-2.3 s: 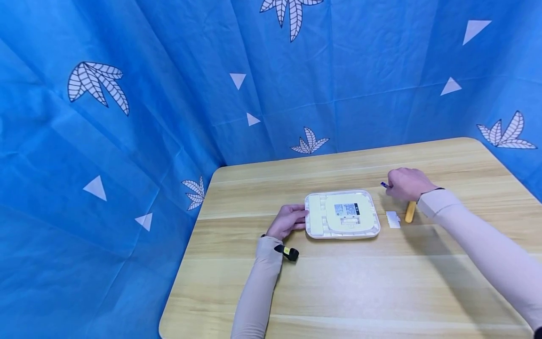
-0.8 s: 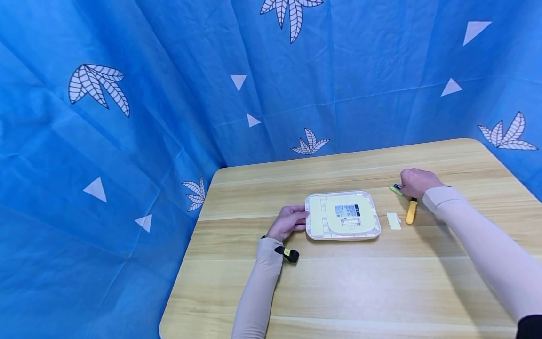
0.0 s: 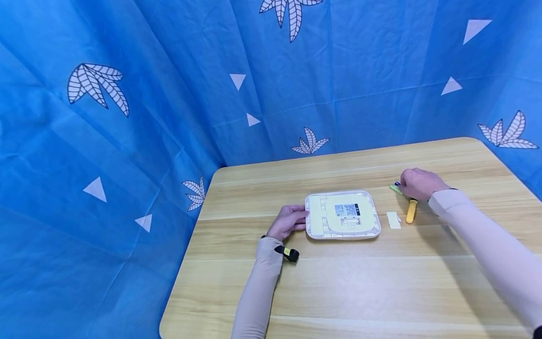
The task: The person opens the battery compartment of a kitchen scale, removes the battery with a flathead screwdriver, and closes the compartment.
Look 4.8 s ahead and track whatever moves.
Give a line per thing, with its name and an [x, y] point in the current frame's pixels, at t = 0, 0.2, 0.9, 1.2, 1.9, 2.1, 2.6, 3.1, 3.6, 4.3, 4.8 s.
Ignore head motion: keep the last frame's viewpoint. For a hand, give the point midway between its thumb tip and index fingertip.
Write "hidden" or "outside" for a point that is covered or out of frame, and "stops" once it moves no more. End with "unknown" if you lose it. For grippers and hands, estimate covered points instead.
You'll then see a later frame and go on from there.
small white battery cover: [394, 219] [394, 219] [394, 219] [394, 220] [393, 219] [392, 219] [391, 218] [391, 213] [381, 205] [363, 212] [352, 220]
right hand: [402, 191] [398, 197] [389, 217] [392, 222] [392, 222] [391, 220] [387, 217] [386, 214] [379, 208] [357, 212] [348, 221]

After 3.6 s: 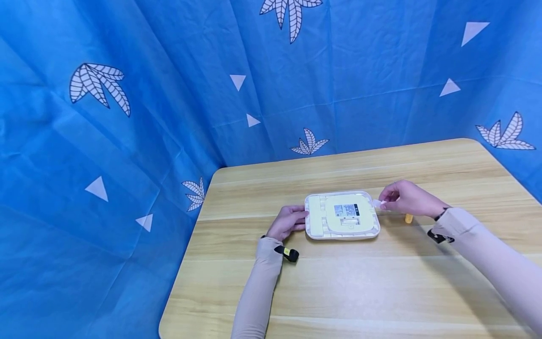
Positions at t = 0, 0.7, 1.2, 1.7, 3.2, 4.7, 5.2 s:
small white battery cover: [379, 204] [362, 211] [351, 220] [348, 220] [345, 221] [347, 224] [348, 225]
right hand: [378, 207] [356, 212] [347, 220] [346, 223] [345, 226] [353, 226] [351, 226]

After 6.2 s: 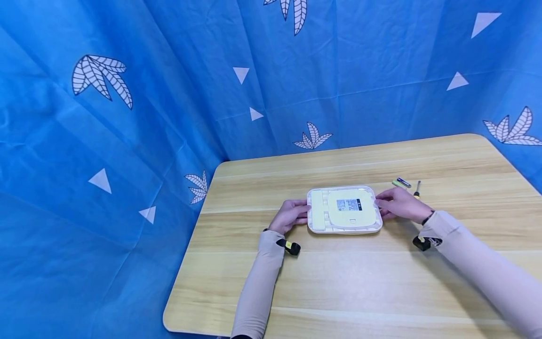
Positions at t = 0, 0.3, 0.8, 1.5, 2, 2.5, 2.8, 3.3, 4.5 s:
yellow and white kitchen scale: [344, 210] [344, 210] [344, 209] [344, 207] [343, 201] [341, 194] [338, 191] [340, 186] [343, 193]
left hand: [309, 206] [309, 206] [309, 206] [308, 204] [306, 197] [303, 191] [302, 190] [302, 190] [305, 198]
right hand: [374, 200] [373, 203] [374, 204] [374, 201] [374, 196] [372, 190] [371, 188] [370, 180] [373, 193]

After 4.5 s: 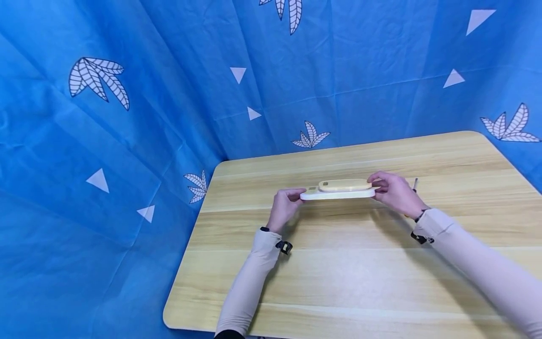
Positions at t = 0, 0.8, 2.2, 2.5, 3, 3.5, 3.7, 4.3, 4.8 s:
yellow and white kitchen scale: [339, 190] [337, 197] [335, 202] [336, 202] [336, 202] [336, 203] [336, 202] [334, 204] [333, 206]
left hand: [302, 196] [308, 207] [302, 198] [297, 185] [307, 182] [309, 185] [307, 186] [304, 198] [304, 208]
right hand: [369, 190] [361, 208] [358, 211] [359, 214] [363, 223] [363, 222] [363, 221] [363, 209] [362, 196]

